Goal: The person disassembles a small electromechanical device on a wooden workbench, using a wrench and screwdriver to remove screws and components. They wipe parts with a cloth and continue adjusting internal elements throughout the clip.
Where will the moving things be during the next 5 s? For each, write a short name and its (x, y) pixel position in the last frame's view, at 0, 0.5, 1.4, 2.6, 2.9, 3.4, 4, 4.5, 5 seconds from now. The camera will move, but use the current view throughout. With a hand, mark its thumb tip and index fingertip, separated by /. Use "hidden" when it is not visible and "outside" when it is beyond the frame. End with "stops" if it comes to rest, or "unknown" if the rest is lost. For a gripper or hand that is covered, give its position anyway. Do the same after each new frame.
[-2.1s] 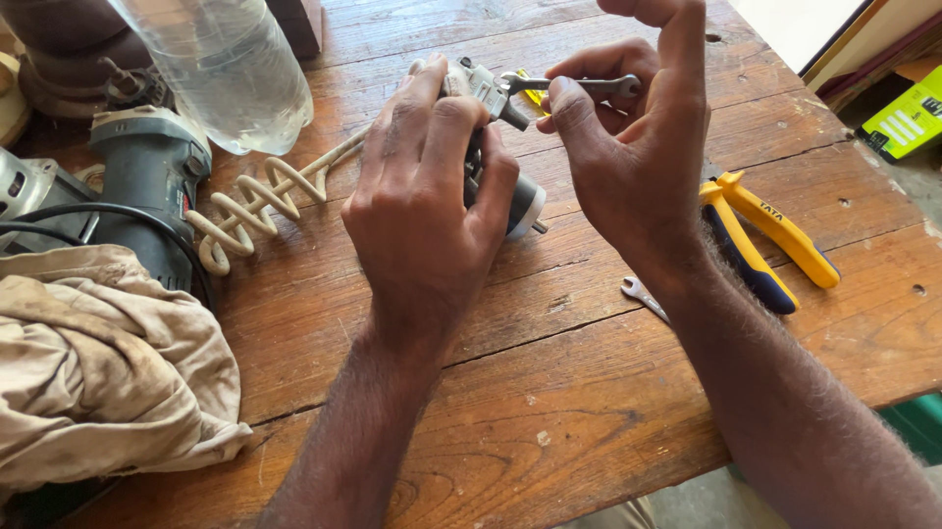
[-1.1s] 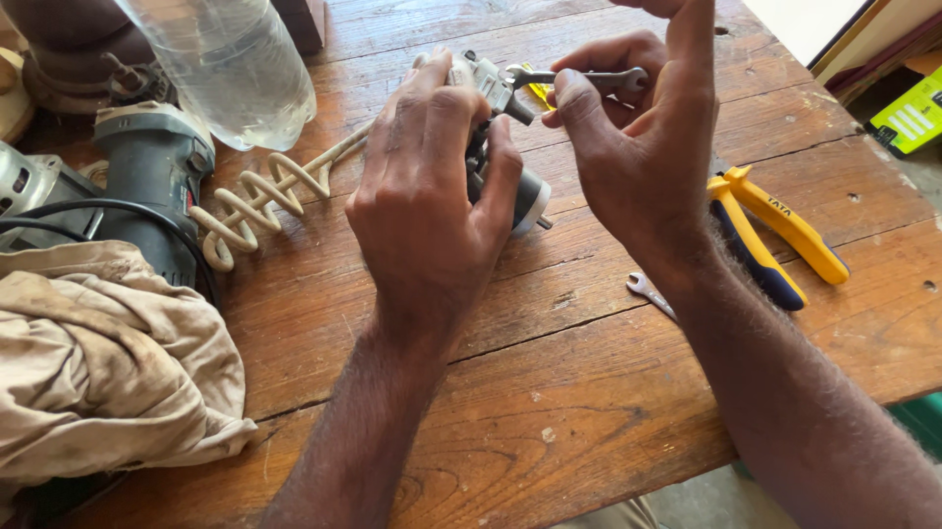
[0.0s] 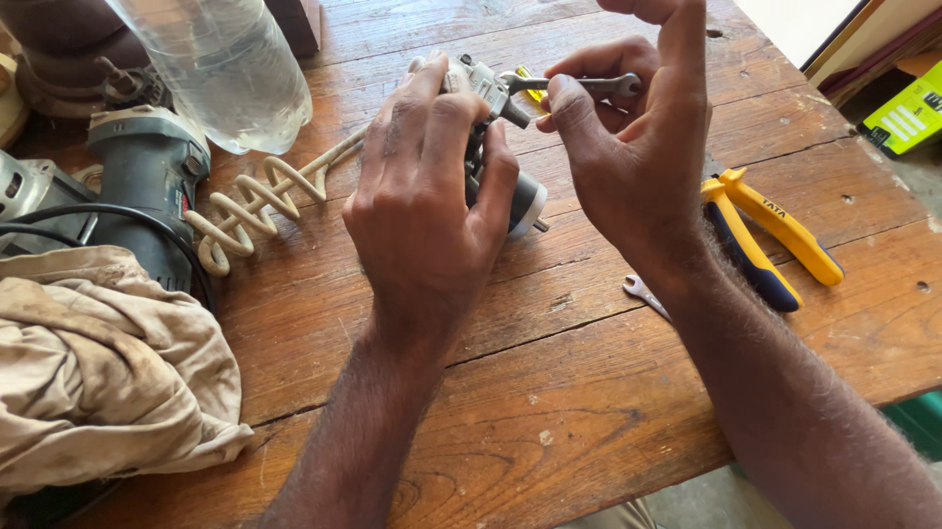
small silver open-end wrench: (570, 84) (568, 87) (565, 87) (565, 88) (564, 88) (569, 88) (571, 86) (588, 74) (588, 75)
left hand: (493, 125)/(475, 107) (492, 134)/(482, 100) (493, 127)/(477, 102) (493, 129)/(474, 108) (497, 124)/(473, 104) (493, 128)/(476, 108) (499, 132)/(479, 100) (501, 130)/(477, 88) (487, 137)/(474, 97)
right hand: (563, 81)/(613, 14) (559, 84)/(608, 18) (556, 80)/(605, 7) (554, 82)/(602, 1) (554, 84)/(600, 2) (556, 87)/(604, 2) (566, 83)/(617, 14) (581, 73)/outside (586, 76)/outside

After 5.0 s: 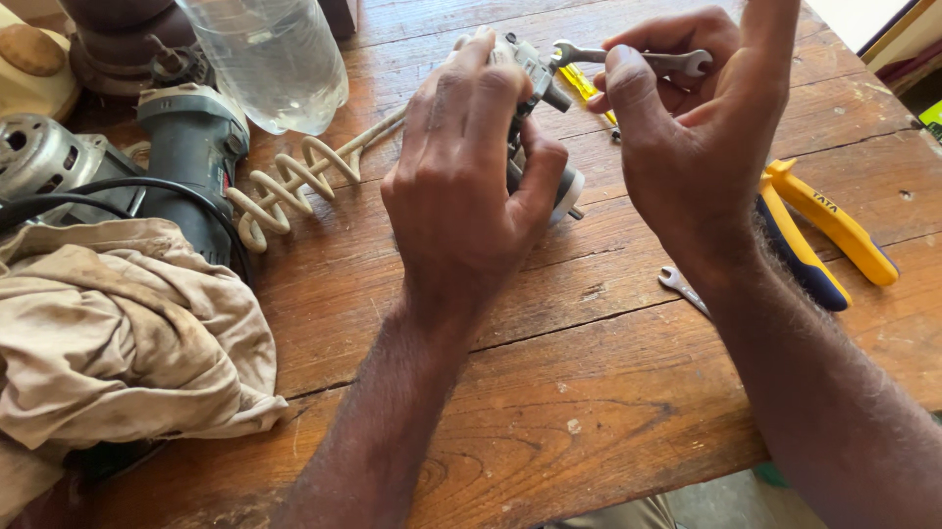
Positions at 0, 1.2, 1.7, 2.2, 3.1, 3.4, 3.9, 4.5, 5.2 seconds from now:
left hand: (525, 121)/(514, 79) (469, 104)/(476, 75) (466, 106)/(475, 73) (463, 107)/(473, 76) stops
right hand: (629, 60)/outside (519, 117)/(540, 95) (522, 117)/(538, 93) (528, 120)/(536, 96) (532, 122)/(537, 87) (531, 124)/(540, 88) (533, 123)/(531, 96) (526, 123)/(528, 95) (533, 119)/(528, 92)

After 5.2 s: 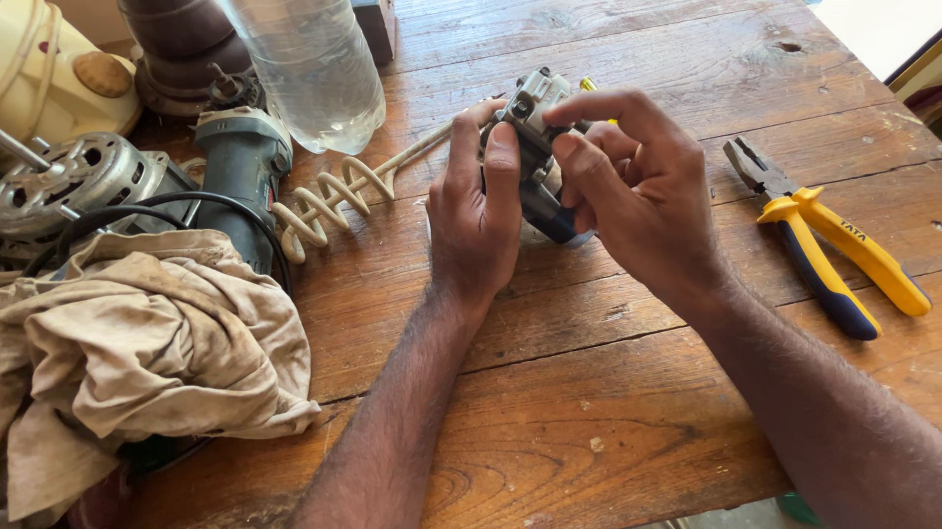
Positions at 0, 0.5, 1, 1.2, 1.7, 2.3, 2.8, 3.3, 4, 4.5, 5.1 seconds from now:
small black bolt: (556, 131) (557, 130) (555, 134) (555, 130) (556, 134) (556, 130) (556, 131) (558, 129) (557, 128) (559, 127) (602, 92)
right hand: (562, 144)/(558, 118) (560, 146)/(573, 117) (568, 144)/(565, 125) (554, 144)/(570, 114) (560, 143)/(562, 119) (556, 142)/(571, 113) (559, 143)/(562, 121) (555, 141)/(575, 117) (562, 140)/(564, 117) (562, 141)/(565, 120) (602, 112)/(603, 91)

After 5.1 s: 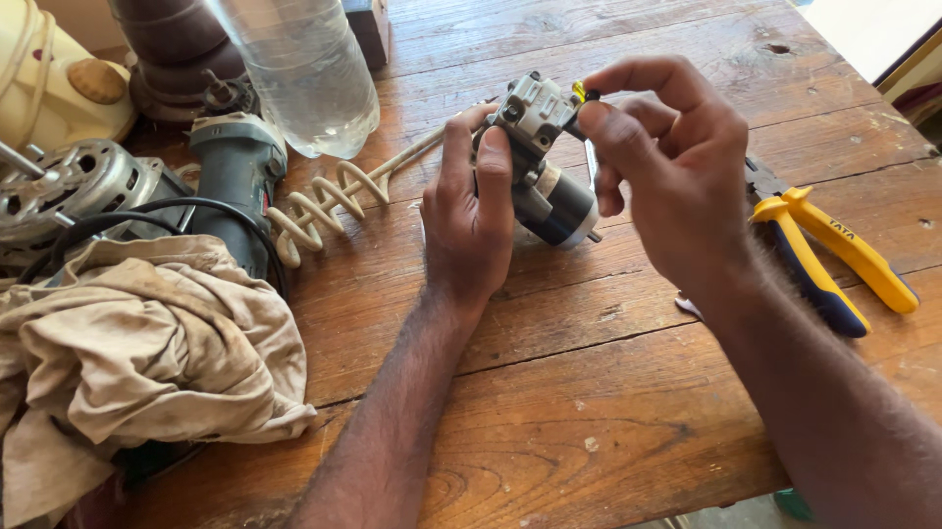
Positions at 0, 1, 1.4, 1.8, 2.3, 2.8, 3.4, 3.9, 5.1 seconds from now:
small motor and gearbox assembly: (536, 162) (538, 161) (535, 164) (536, 163) (527, 173) (524, 175) (524, 175) (524, 175) (502, 152)
small silver open-end wrench: (592, 162) (592, 162) (592, 162) (598, 161) (615, 131) (631, 114) (630, 116) (660, 81) (636, 95)
small black bolt: (590, 96) (622, 304) stops
small stained white rag: hidden hidden hidden hidden hidden (420, 167) (409, 197) hidden (398, 265)
left hand: (488, 138)/(498, 110) (491, 137)/(497, 109) (488, 138)/(496, 112) (488, 138)/(496, 113) (491, 146)/(473, 119) (348, 136)/(368, 113) (274, 113)/(348, 84) (520, 163)/(465, 55) (578, 179)/(463, 75)
right hand: (593, 115)/(594, 94) (639, 175)/(642, 163) (598, 194)/(595, 175) (608, 199)/(609, 163) (621, 134)/(629, 132) (641, 94)/(653, 91) (639, 98)/(651, 92) (681, 64)/(687, 60) (636, 72)/(641, 61)

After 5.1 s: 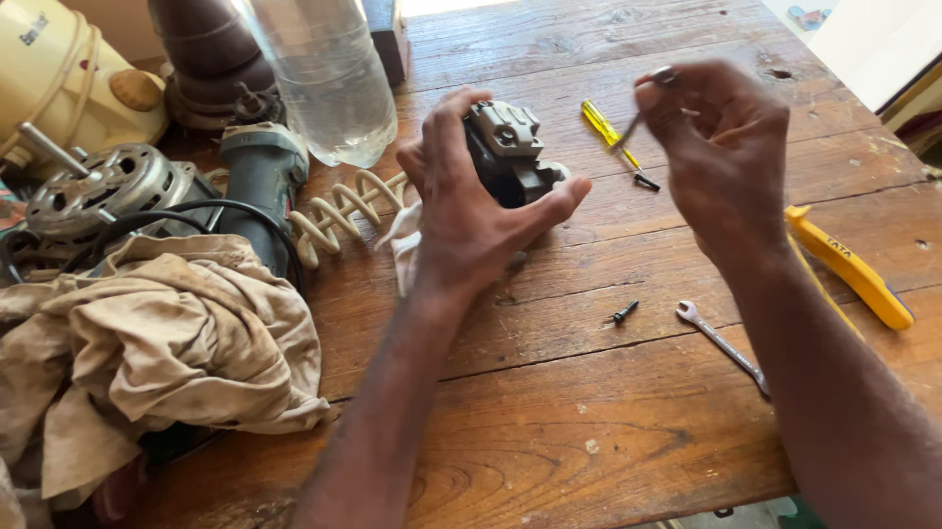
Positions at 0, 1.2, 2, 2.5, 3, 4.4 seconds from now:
small motor and gearbox assembly: (512, 165) (512, 156) (499, 137) (493, 133) (518, 153) (519, 153)
small silver open-end wrench: (640, 115) (572, 147) hidden hidden (555, 140) (557, 348)
left hand: (584, 193)/(478, 92) (595, 180)/(464, 106) (557, 157)/(456, 104) (550, 158)/(455, 107) (596, 177)/(465, 116) (597, 184)/(462, 108)
right hand: (641, 93)/(646, 83) (562, 154)/(577, 137) (504, 162)/(531, 181) (496, 156)/(523, 179) (574, 136)/(582, 120) (587, 107)/(595, 108)

